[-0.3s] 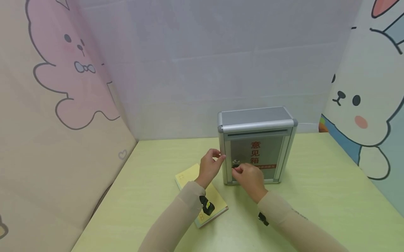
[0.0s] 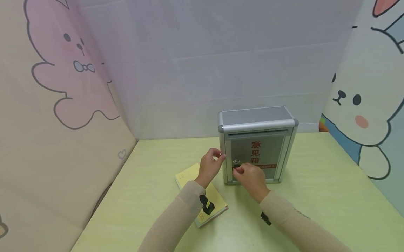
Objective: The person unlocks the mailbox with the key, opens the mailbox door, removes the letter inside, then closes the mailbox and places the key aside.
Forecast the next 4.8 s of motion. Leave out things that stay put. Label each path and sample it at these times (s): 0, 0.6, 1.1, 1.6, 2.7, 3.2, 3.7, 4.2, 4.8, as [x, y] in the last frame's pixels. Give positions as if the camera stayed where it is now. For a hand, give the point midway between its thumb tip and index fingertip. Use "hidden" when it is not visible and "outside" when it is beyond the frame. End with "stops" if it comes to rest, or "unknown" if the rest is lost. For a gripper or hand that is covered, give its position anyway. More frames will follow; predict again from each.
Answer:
small key with black head: [237, 166] [236, 166] [236, 167] [237, 168] [240, 181] [239, 188] [241, 193] [241, 200] hidden
right hand: [236, 173] [236, 173] [236, 175] [237, 177] [241, 188] [240, 194] [243, 201] [244, 203] [246, 206]

